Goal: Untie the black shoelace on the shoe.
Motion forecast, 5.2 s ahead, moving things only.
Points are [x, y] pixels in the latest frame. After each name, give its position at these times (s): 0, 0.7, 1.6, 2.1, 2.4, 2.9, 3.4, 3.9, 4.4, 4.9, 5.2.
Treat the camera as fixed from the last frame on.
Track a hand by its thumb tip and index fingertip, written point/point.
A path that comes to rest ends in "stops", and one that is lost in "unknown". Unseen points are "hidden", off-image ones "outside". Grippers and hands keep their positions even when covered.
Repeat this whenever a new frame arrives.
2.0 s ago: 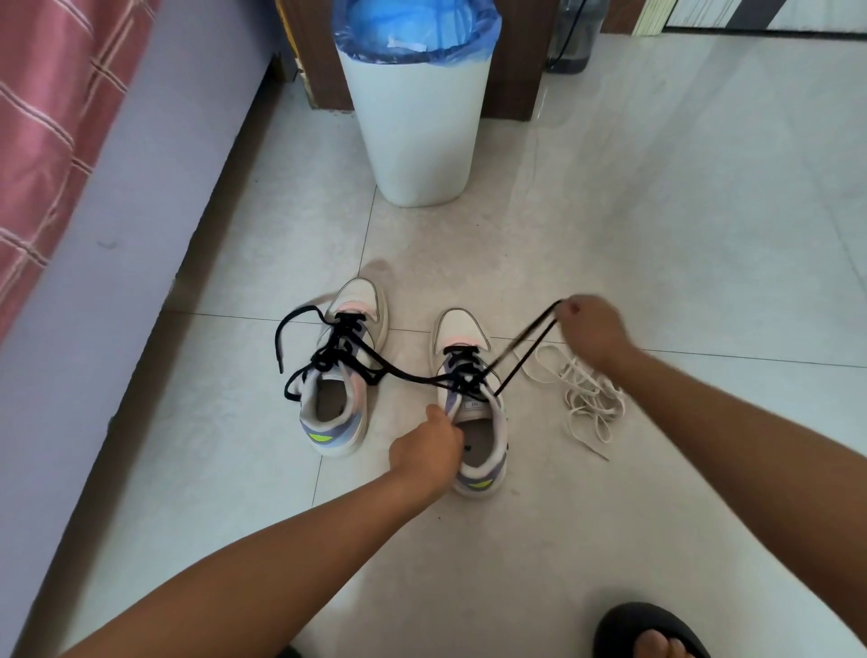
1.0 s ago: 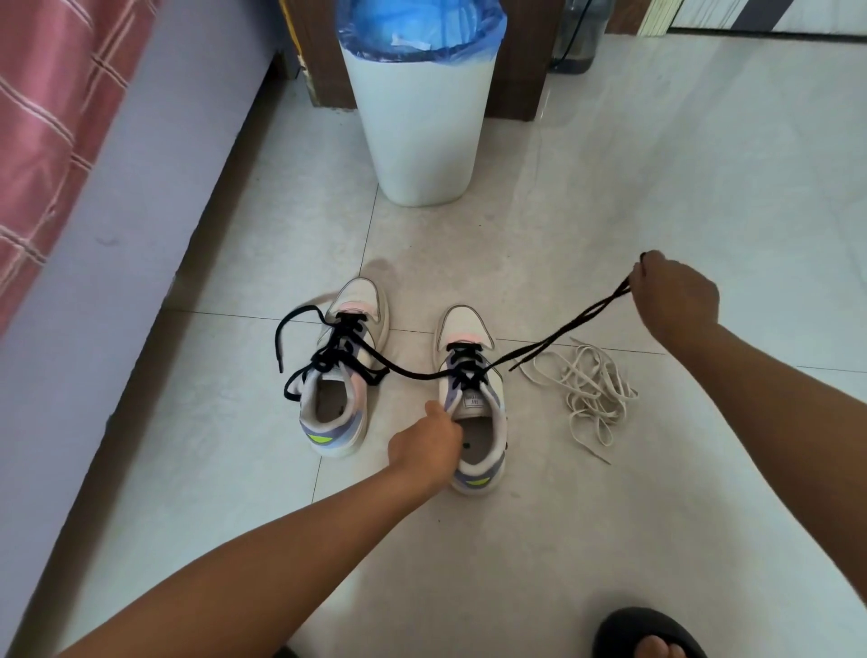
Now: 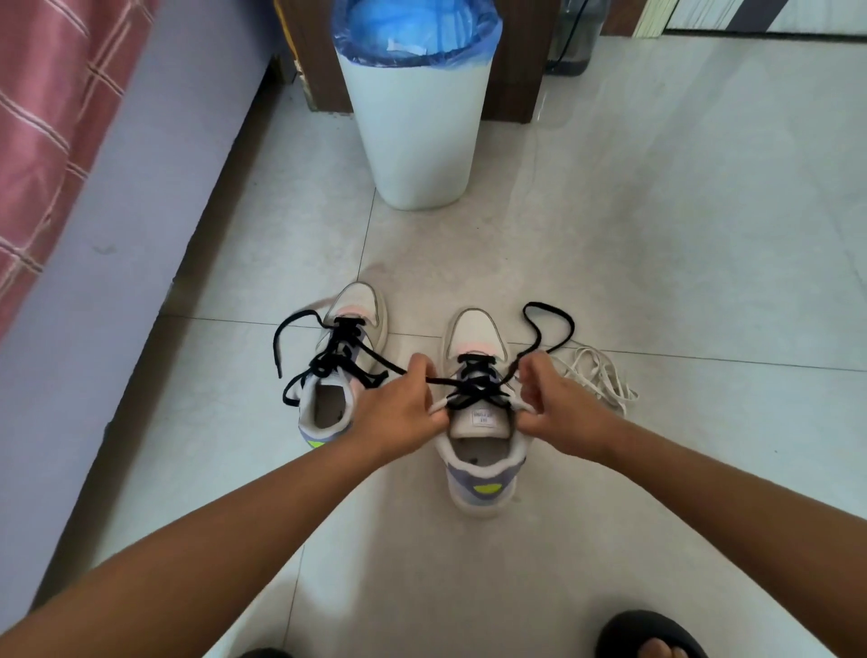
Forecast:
white sneaker with pink and purple trim: [480, 411] [474, 413] [488, 421] [489, 423] [489, 422] [489, 418] [493, 430] [485, 428] [479, 425] [483, 420] [491, 412]
left hand: [447, 401]/[432, 373] [449, 404]/[457, 397] [353, 502]/[356, 491] [463, 393]/[447, 411] [479, 391]/[466, 398] [468, 368]/[462, 372] [485, 406]/[467, 416] [444, 405]/[450, 389] [431, 394]/[435, 389] [432, 389]/[436, 394] [431, 374]/[424, 385]
right hand: [519, 414]/[523, 385] [505, 422]/[501, 409] [648, 329]/[649, 330] [506, 432]/[521, 417] [508, 431]/[520, 419] [509, 430]/[522, 422] [509, 439]/[521, 430] [500, 438]/[504, 422] [494, 432]/[502, 418] [504, 421]/[515, 415] [506, 422]/[523, 414]

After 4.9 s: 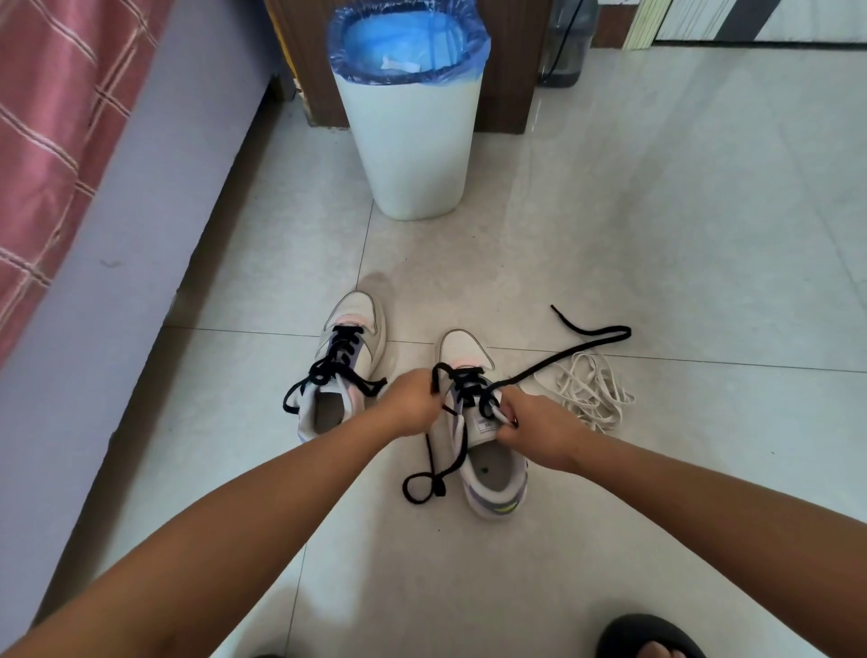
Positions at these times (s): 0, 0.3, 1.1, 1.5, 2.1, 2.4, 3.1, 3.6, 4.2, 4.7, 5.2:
black shoelace: [467, 388] [478, 384] [482, 384] [485, 385] [488, 383] [496, 387] [487, 383] [482, 380] [478, 383] stops
left hand: [430, 395]/[434, 400] [428, 381]/[421, 392] [404, 360]/[390, 333] [465, 396]/[462, 412] [391, 292]/[379, 299] [494, 414]/[470, 413] [448, 452]/[449, 442] [438, 457]/[436, 434] [420, 457]/[424, 448] [427, 448]/[433, 429] [416, 451]/[430, 436]
right hand: [500, 426]/[510, 419] [502, 426]/[518, 418] [502, 427]/[515, 416] [502, 428]/[514, 419] [507, 427]/[524, 424] [502, 398]/[516, 402] [509, 395]/[515, 408] [510, 381]/[531, 406] [549, 363]/[553, 344] [499, 390]/[511, 411] [605, 319]/[614, 312]

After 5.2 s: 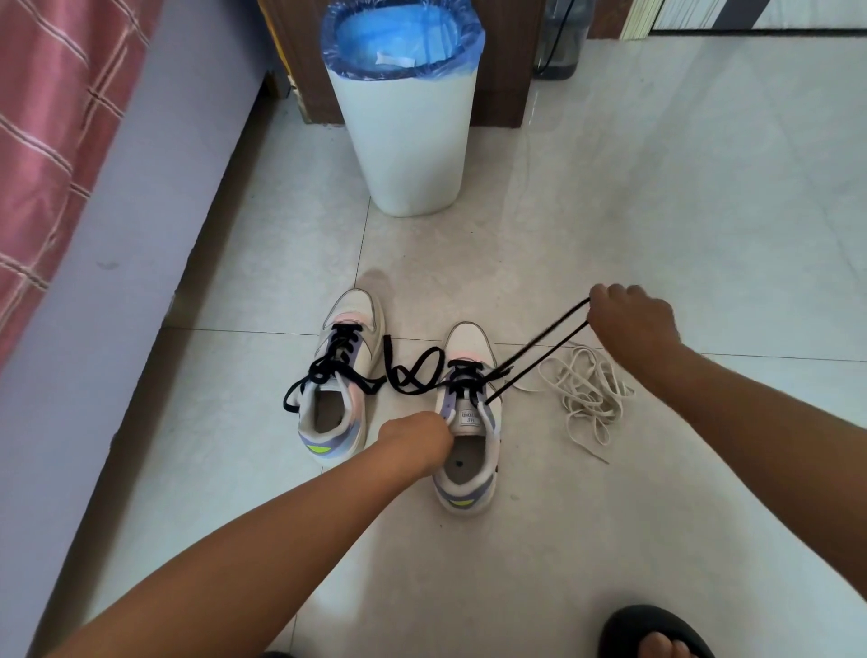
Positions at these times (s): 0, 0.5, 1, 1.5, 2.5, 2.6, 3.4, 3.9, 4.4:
white sneaker with pink and purple trim: [467, 418] [468, 417] [461, 422] [460, 421] [474, 413] [477, 413] [504, 411] stops
black shoelace: [474, 379] [472, 379] [470, 381] [459, 380] [464, 376] [460, 378] [473, 379] [444, 369] [445, 370]
left hand: [416, 448]/[430, 433] [422, 441]/[436, 423] [417, 447]/[422, 435] [447, 397]/[433, 392] [440, 395]/[451, 391] [450, 399]/[445, 390] [403, 335]/[407, 362] [367, 318]/[359, 335] [356, 316]/[328, 314]
right hand: [604, 313]/[613, 306] [497, 387]/[503, 408] [630, 269]/[644, 275] [470, 415]/[478, 394] [504, 403]/[481, 381] [506, 404]/[481, 382] [537, 395]/[524, 381] [531, 400]/[519, 387] [529, 403]/[520, 389]

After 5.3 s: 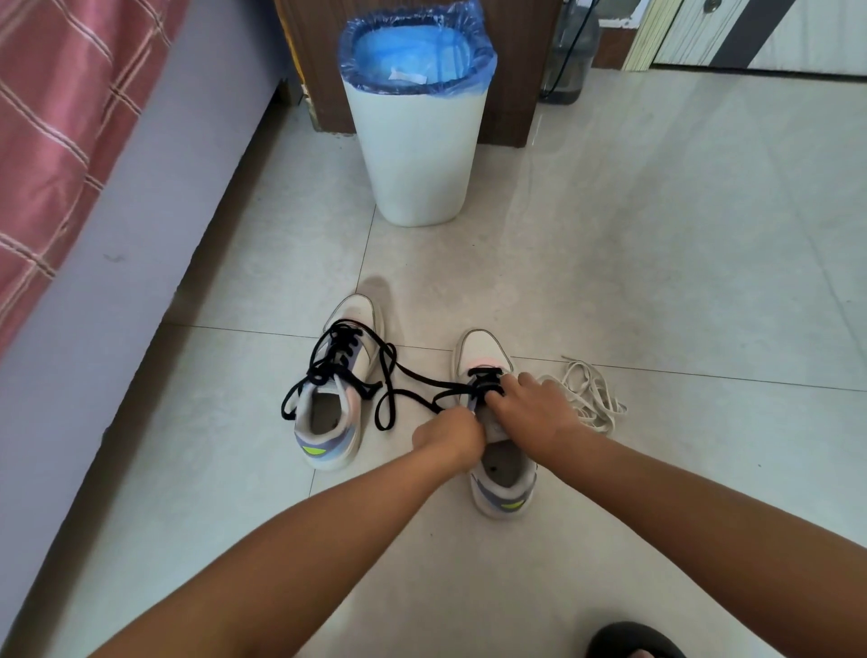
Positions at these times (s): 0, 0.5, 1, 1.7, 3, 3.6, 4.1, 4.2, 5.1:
white sneaker with pink and purple trim: [494, 423] [483, 428] [478, 433] [469, 437] [451, 425] [459, 427] [462, 421] [458, 416] [462, 428]
black shoelace: [454, 388] [451, 392] [462, 394] [447, 398] [468, 389] [493, 382] [460, 383] stops
left hand: [464, 427]/[463, 440] [452, 432]/[453, 452] [451, 428]/[442, 435] [440, 432]/[439, 434] [420, 417]/[415, 419] [438, 419]/[425, 430] [437, 399]/[429, 392] [424, 406]/[415, 391] [433, 413]/[438, 375]
right hand: [508, 406]/[494, 387] [491, 410]/[483, 399] [522, 374]/[523, 380] [459, 413]/[454, 393] [626, 263]/[608, 273] [622, 292]/[618, 292] [488, 398]/[485, 376] [494, 404]/[490, 379] [484, 415]/[473, 392]

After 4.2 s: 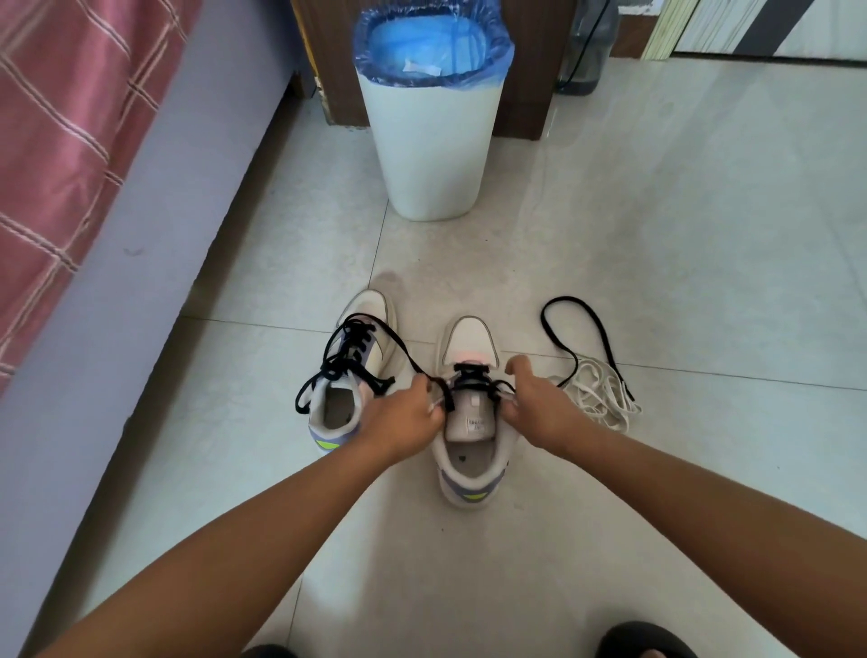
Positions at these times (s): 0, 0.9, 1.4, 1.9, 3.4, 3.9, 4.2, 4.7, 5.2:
white sneaker with pink and purple trim: [470, 412] [474, 425] [473, 423] [473, 424] [487, 426] [492, 427] [493, 423] [505, 423] [510, 424]
left hand: [436, 403]/[427, 387] [446, 409]/[451, 371] [450, 381]/[432, 402] [455, 381]/[453, 389] [416, 355]/[416, 350] [418, 357]/[422, 336] [420, 323]/[406, 329] [423, 316]/[409, 326] [382, 350]/[386, 340]
right hand: [506, 402]/[503, 376] [496, 412]/[486, 389] [475, 399]/[486, 389] [480, 390]/[484, 388] [502, 402]/[505, 393] [507, 408]/[511, 396] [504, 402]/[507, 387] [515, 403]/[519, 389] [520, 403]/[526, 392]

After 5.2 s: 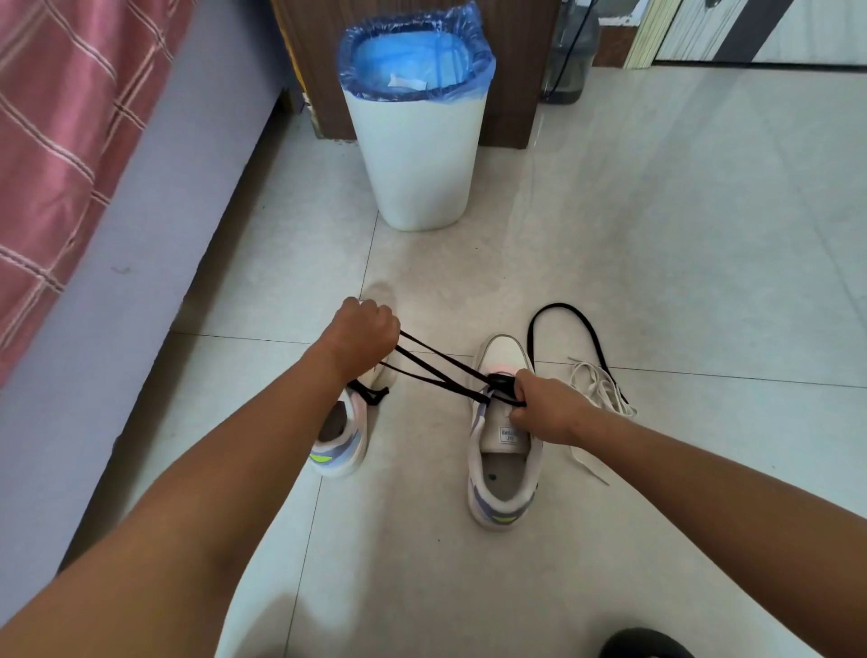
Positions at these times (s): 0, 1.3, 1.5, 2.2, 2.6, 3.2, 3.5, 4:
white sneaker with pink and purple trim: [504, 431] [514, 435] [519, 436] [502, 441] [495, 417] [481, 416] [470, 427] [425, 448]
black shoelace: [481, 385] [480, 382] [485, 383] [494, 394] [505, 374] [493, 369] [493, 375] [491, 389]
left hand: [373, 360]/[378, 350] [337, 303]/[330, 289] [306, 306]/[304, 290] [469, 448]/[470, 417] [459, 422]/[456, 412] [439, 416]/[434, 414] [431, 417]/[421, 421] [395, 435]/[389, 442]
right hand: [513, 410]/[519, 398] [523, 412]/[530, 400] [523, 410]/[532, 401] [528, 382]/[515, 367] [548, 345]/[561, 329] [575, 296]/[591, 276] [640, 278]/[673, 278] [694, 246]/[677, 269]

